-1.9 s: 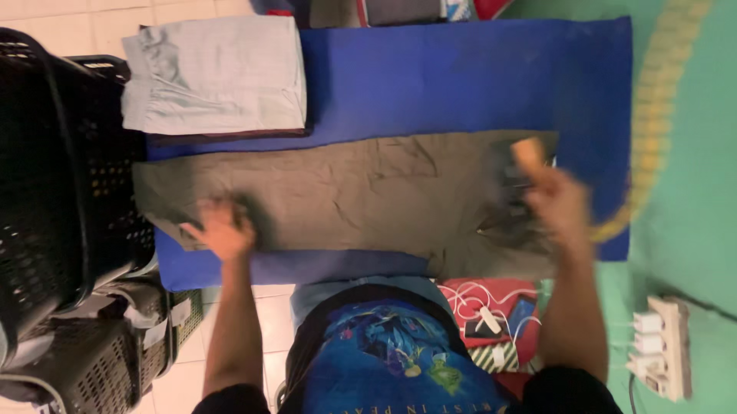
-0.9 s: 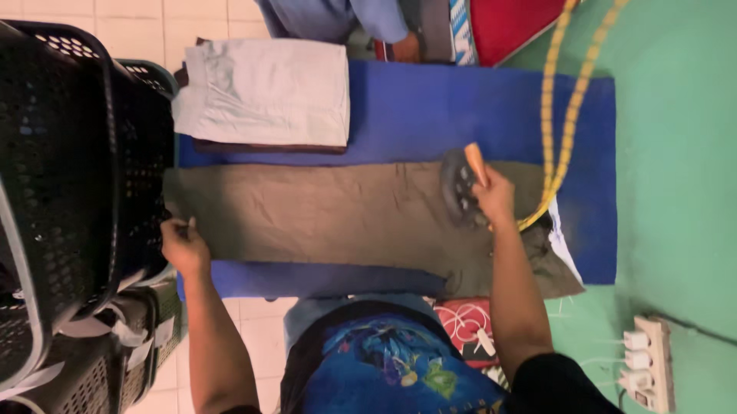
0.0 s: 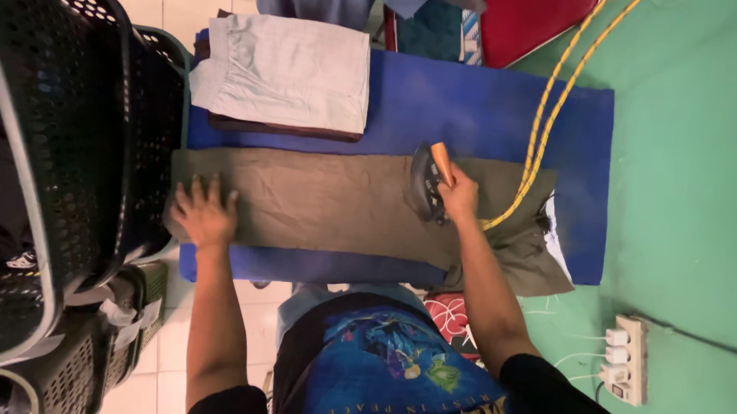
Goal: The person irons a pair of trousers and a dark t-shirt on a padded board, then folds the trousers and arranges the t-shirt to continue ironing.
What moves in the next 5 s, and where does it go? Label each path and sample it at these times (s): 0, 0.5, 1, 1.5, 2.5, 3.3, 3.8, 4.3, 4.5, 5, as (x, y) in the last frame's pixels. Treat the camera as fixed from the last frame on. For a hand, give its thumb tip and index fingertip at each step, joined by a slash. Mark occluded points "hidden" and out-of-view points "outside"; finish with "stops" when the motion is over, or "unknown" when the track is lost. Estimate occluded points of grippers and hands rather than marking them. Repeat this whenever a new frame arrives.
dark steam iron with wooden handle: (431, 183) (380, 224) (326, 204) (235, 206) (273, 221) (428, 247) (458, 213) (435, 203) (459, 214) (509, 206)
left hand: (230, 193)/(211, 176) (211, 221)/(180, 209) (188, 231)/(170, 228) (177, 258)/(167, 253) (220, 210)/(215, 201) (227, 217)/(218, 194) (238, 208)/(216, 183) (249, 206)/(229, 179) (250, 205)/(231, 177) (282, 207)/(271, 177)
right hand: (443, 186)/(448, 165) (396, 219)/(394, 196) (339, 204)/(336, 182) (256, 204)/(250, 178) (300, 231)/(292, 209) (428, 248)/(434, 231) (454, 211)/(466, 193) (432, 201)/(440, 182) (455, 210)/(465, 192) (504, 195)/(510, 187)

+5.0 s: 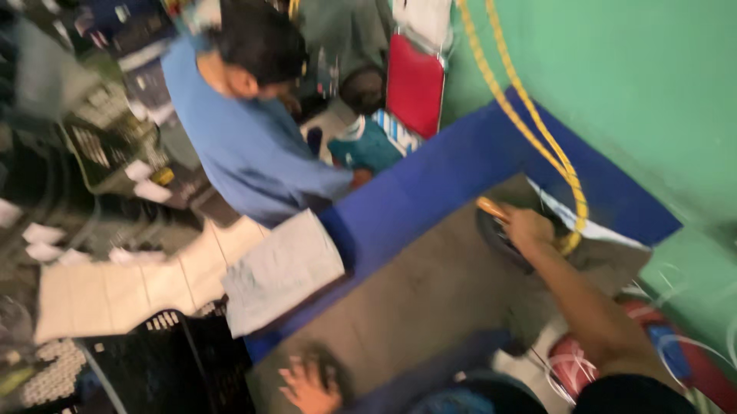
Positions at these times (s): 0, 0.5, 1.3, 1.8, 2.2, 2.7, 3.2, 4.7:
dark steam iron with wooden handle: (504, 231) (580, 183) stops
olive cargo trousers: (443, 293) (443, 293) (442, 293) (429, 296) (428, 350) (397, 350) (400, 363) (427, 211)
left hand: (332, 361)/(311, 344) (389, 307)/(371, 289) (482, 214)/(478, 198) (396, 263)/(399, 251) (352, 278)/(343, 269) (476, 326)/(471, 341) (498, 376)/(509, 327) unknown
right hand: (504, 223)/(505, 212) (577, 180)/(594, 168) (583, 259)/(618, 247) (623, 268)/(631, 251) (533, 257)/(533, 236) (497, 332)/(509, 309) (501, 358)/(550, 309) (498, 326)/(518, 300)

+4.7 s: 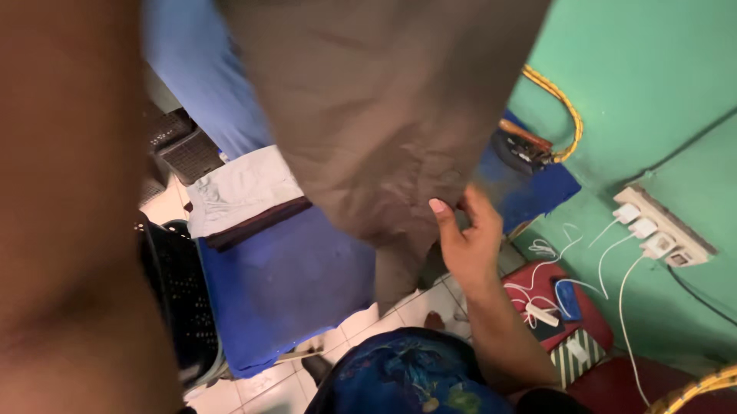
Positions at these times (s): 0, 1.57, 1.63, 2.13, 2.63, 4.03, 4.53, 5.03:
dark steam iron with wooden handle: (522, 147) (522, 147) (522, 147) (522, 147) (522, 147) (449, 238) (494, 200) (416, 230)
olive cargo trousers: (386, 127) (185, 277) (154, 276) (290, 270) (395, 247) (366, 270) stops
right hand: (429, 201)/(449, 182) (441, 235)/(426, 215) (441, 233)/(428, 222) (543, 144)/(547, 139) (491, 184)/(501, 172) (466, 242)/(454, 226) (502, 199)/(497, 186) (428, 220)/(420, 204)

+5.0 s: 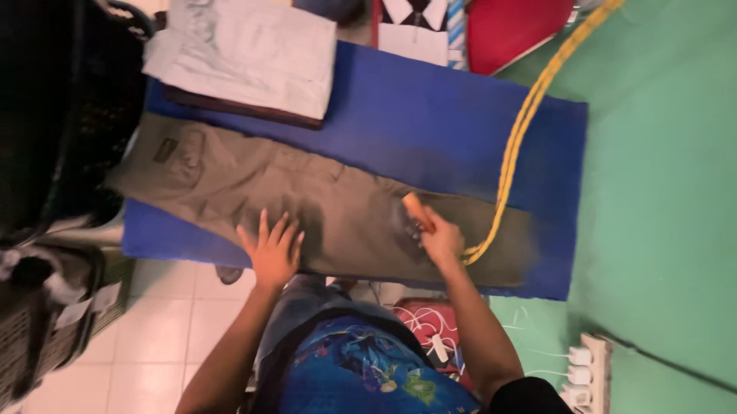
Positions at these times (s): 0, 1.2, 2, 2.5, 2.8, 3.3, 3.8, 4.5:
dark steam iron with wooden handle: (416, 224) (487, 272) (465, 239) (403, 223) (390, 218) (341, 198) (309, 188) (254, 198)
left hand: (302, 240)/(296, 220) (277, 252)/(246, 236) (265, 285)/(263, 260) (264, 271)/(261, 256) (249, 217)/(241, 196) (197, 155)/(195, 143) (180, 145)/(165, 130) (157, 163)/(152, 145)
right hand: (430, 221)/(435, 201) (500, 277)/(509, 259) (479, 242)/(486, 225) (414, 225)/(413, 206) (402, 220)/(401, 202) (357, 197)/(360, 178) (321, 183)/(317, 165) (266, 199)/(252, 176)

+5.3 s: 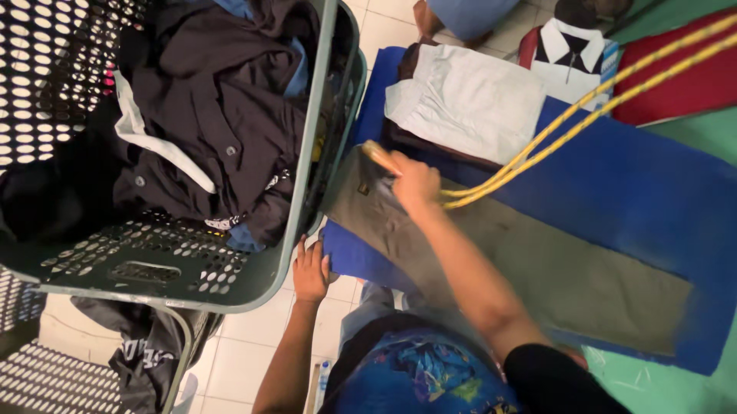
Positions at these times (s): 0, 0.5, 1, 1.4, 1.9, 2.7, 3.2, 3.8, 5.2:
dark steam iron with wooden handle: (389, 175) (561, 223) (601, 219) (601, 219) (601, 219) (601, 219) (598, 212) (531, 265) (401, 238)
left hand: (326, 257)/(319, 240) (323, 253)/(314, 238) (382, 205)/(380, 187) (373, 197)/(370, 174) (369, 193)/(367, 171) (389, 202)/(378, 173) (394, 205)/(397, 183) (379, 171)/(376, 152) (322, 264)/(312, 242)
right hand: (399, 176)/(392, 160) (570, 225)/(579, 210) (467, 204)/(463, 199) (372, 177)/(380, 170) (384, 185)/(396, 166) (401, 183)/(411, 176) (592, 205)/(635, 203) (539, 273)/(539, 263) (418, 250)/(409, 215)

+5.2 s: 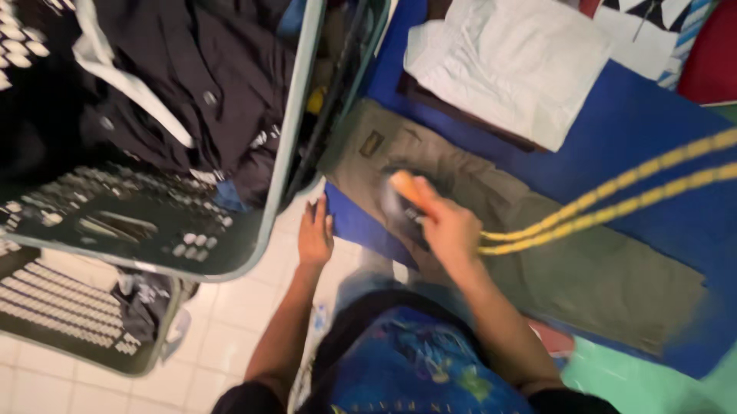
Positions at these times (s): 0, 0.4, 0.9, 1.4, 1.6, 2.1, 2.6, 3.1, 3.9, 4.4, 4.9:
dark steam iron with wooden handle: (410, 202) (467, 206) (705, 313) outside outside stops
olive cargo trousers: (507, 236) (507, 236) (507, 236) (507, 236) (507, 236) (507, 236) (507, 236) (507, 236) (507, 236) (534, 233) (532, 235)
left hand: (331, 219)/(321, 197) (326, 218)/(320, 195) (337, 209)/(326, 187) (392, 202)/(386, 189) (428, 197)/(436, 180) (414, 168)/(410, 140) (459, 203)/(479, 178) (512, 220)/(526, 198) (414, 251)/(431, 233) (421, 246)/(433, 229) (407, 235)/(418, 225)
right hand: (428, 216)/(421, 179) (477, 212)/(473, 177) (700, 311)/(728, 301) (735, 284)/outside (641, 265)/(663, 252) (652, 316)/(671, 306) (671, 310)/(700, 320) (667, 281)/(694, 283) (494, 278)/(511, 258) (524, 292)/(528, 279) (578, 308)/(581, 294)

